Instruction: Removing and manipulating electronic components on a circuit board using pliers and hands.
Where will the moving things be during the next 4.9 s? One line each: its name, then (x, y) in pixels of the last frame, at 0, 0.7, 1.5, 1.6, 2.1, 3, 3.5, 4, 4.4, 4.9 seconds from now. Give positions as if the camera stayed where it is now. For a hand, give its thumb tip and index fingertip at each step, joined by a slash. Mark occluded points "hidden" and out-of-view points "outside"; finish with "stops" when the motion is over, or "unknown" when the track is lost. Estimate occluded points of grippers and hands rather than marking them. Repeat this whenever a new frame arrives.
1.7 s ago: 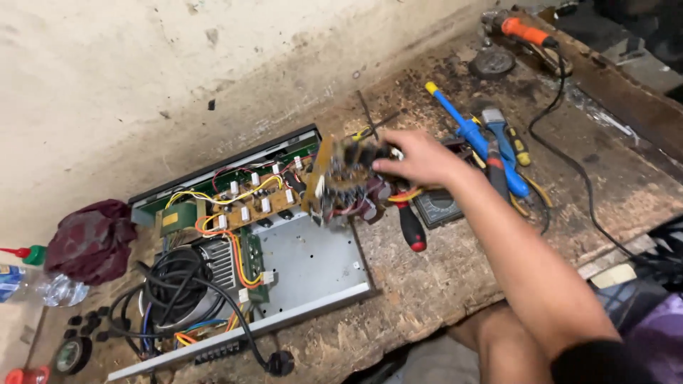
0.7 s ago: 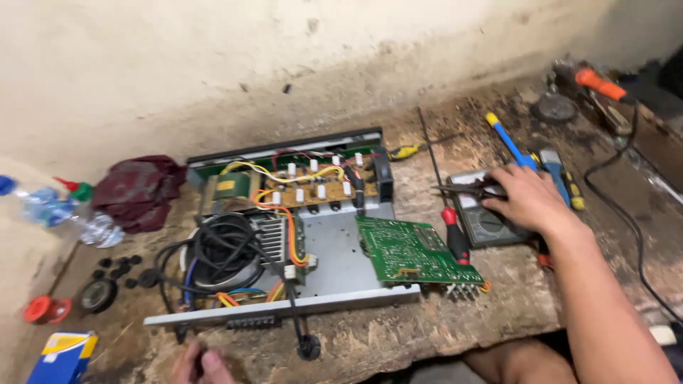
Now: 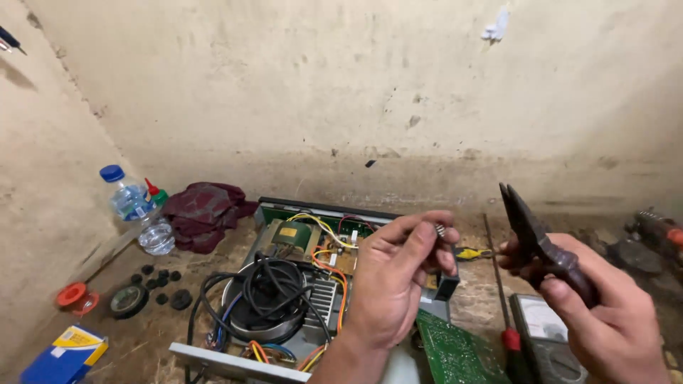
dark brown needle-nose pliers: (542, 251) (509, 275) (494, 278) (494, 284) (497, 304) (499, 313) stops
small black IC chip: (440, 230) (436, 232) (442, 224) (441, 228) (427, 245) (439, 258) (442, 252) stops
left hand: (432, 229)/(449, 218) (427, 230)/(438, 213) (447, 240)/(437, 205) (448, 241)/(432, 211) (422, 258)/(422, 231) (431, 268)/(439, 243) (436, 260)/(445, 236) stops
right hand: (543, 277)/(517, 253) (510, 299)/(498, 282) (493, 305)/(489, 289) (493, 311)/(485, 282) (516, 337)/(474, 304) (529, 338)/(477, 331) (535, 326)/(480, 330) (529, 323)/(482, 322) (538, 333)/(480, 332) (533, 324)/(481, 331)

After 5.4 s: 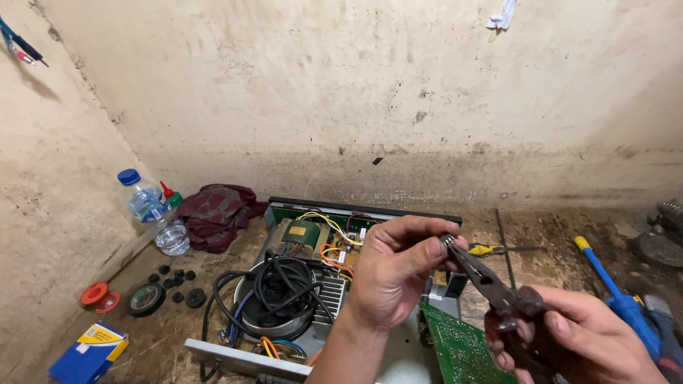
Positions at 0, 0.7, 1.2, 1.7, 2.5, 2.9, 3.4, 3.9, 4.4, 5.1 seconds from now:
dark brown needle-nose pliers: (507, 303) (503, 300) (501, 299) (501, 297) (499, 295) (500, 295) (499, 296) (500, 296) (495, 295) (503, 285)
small black IC chip: (446, 239) (445, 236) (443, 232) (444, 233) (440, 229) (442, 232) (440, 231) (445, 234) (429, 226) (432, 223)
left hand: (443, 247)/(452, 225) (443, 244)/(450, 225) (437, 239)/(446, 222) (438, 240)/(448, 223) (434, 236)/(444, 221) (436, 238)/(445, 221) (434, 239)/(444, 220) (439, 242)/(448, 223) (423, 237)/(428, 217) (427, 235)/(429, 219)
right hand: (545, 318)/(491, 324) (535, 318)/(495, 323) (538, 317)/(485, 308) (536, 315)/(488, 313) (536, 317)/(485, 311) (535, 315)/(488, 308) (534, 319)/(490, 322) (534, 317)/(487, 318) (528, 317)/(484, 311) (540, 313)/(492, 293)

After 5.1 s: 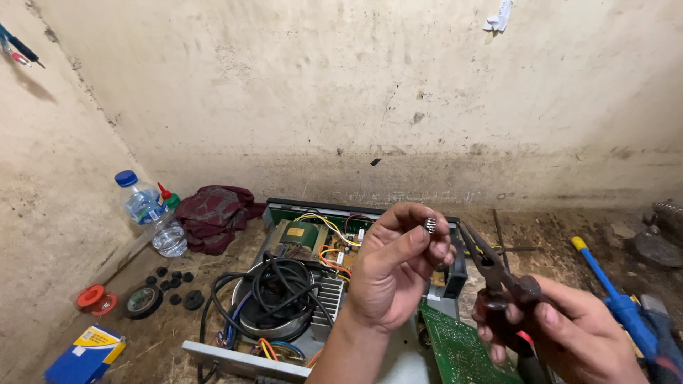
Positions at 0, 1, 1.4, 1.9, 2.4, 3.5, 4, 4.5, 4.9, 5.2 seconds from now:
dark brown needle-nose pliers: (502, 285) (498, 298) (497, 294) (496, 290) (496, 290) (496, 292) (491, 294) stops
small black IC chip: (430, 224) (427, 238) (425, 232) (426, 228) (429, 225) stops
right hand: (538, 312)/(491, 294) (525, 324)/(498, 325) (502, 323)/(488, 320) (500, 317)/(497, 314) (501, 319)/(489, 291) (501, 321)/(486, 292) (498, 325)/(478, 292) (521, 329)/(476, 310) (521, 324)/(473, 314) (522, 328)/(472, 301)

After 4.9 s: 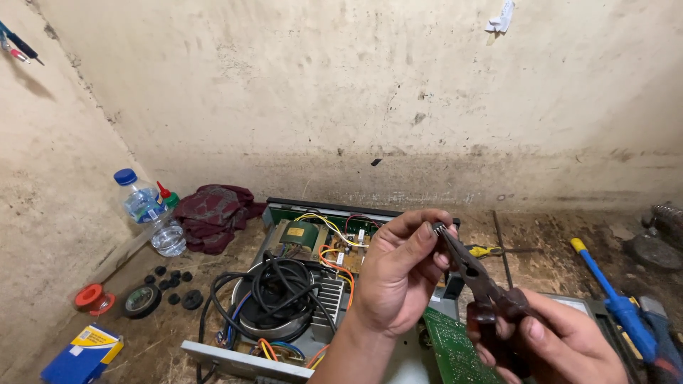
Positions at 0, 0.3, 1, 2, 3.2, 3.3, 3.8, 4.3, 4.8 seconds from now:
dark brown needle-nose pliers: (491, 298) (488, 296) (606, 268) (538, 275) stops
small black IC chip: (439, 227) (435, 225) (394, 210) (488, 266) outside outside outside hidden hidden
left hand: (435, 231)/(444, 218) (427, 229)/(439, 215) (387, 214)/(390, 200) (486, 277)/(484, 251) outside/(537, 373) outside outside outside outside
right hand: (524, 324)/(475, 314) (525, 328)/(474, 301) (611, 273)/(617, 294) outside outside/(590, 374) outside/(554, 372) outside outside outside

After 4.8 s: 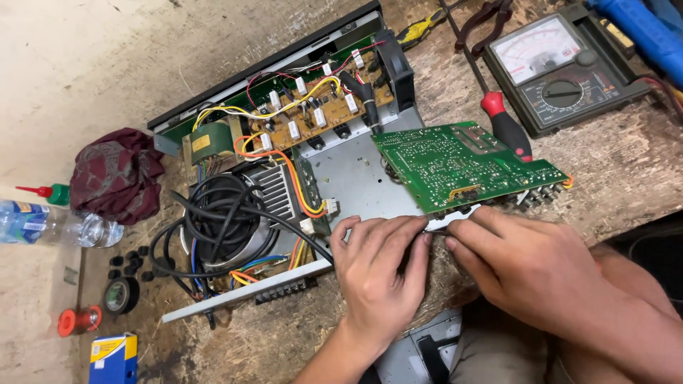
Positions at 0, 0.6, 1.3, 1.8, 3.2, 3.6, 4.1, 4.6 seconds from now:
red and black utility knife: (550, 240) (603, 228) (551, 224) (568, 222) (590, 221) (593, 220) (583, 224) (587, 224)
left hand: (426, 231)/(425, 223) (494, 219)/(491, 202) (482, 211)/(474, 201) stops
right hand: (452, 245)/(456, 234) (548, 227)/(547, 206) (507, 216)/(506, 191) (509, 214)/(512, 194) (512, 212)/(511, 201) (504, 217)/(503, 202) (506, 216)/(504, 202) (503, 221)/(496, 205)

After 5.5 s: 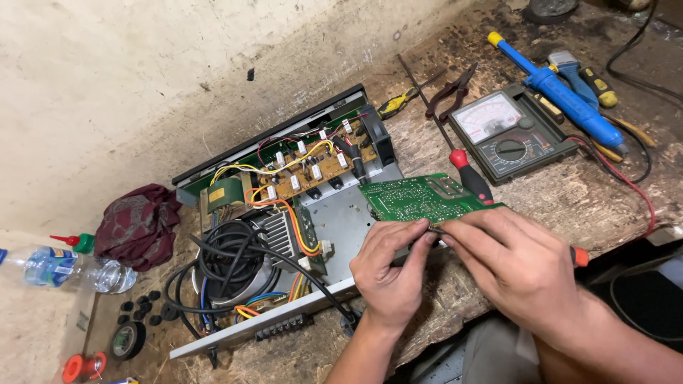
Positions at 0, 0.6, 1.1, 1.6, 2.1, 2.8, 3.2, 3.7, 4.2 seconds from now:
red and black utility knife: (512, 243) (514, 244) (512, 246) (513, 247) (514, 247) (512, 244) (515, 240) (505, 239) (491, 241)
right hand: (447, 238)/(444, 226) (451, 236)/(446, 222) (452, 234)/(448, 221) (449, 238)/(445, 225) (450, 237)/(449, 221) (452, 236)/(448, 222) (457, 228)/(457, 217) (455, 229)/(452, 218) (457, 233)/(452, 220)

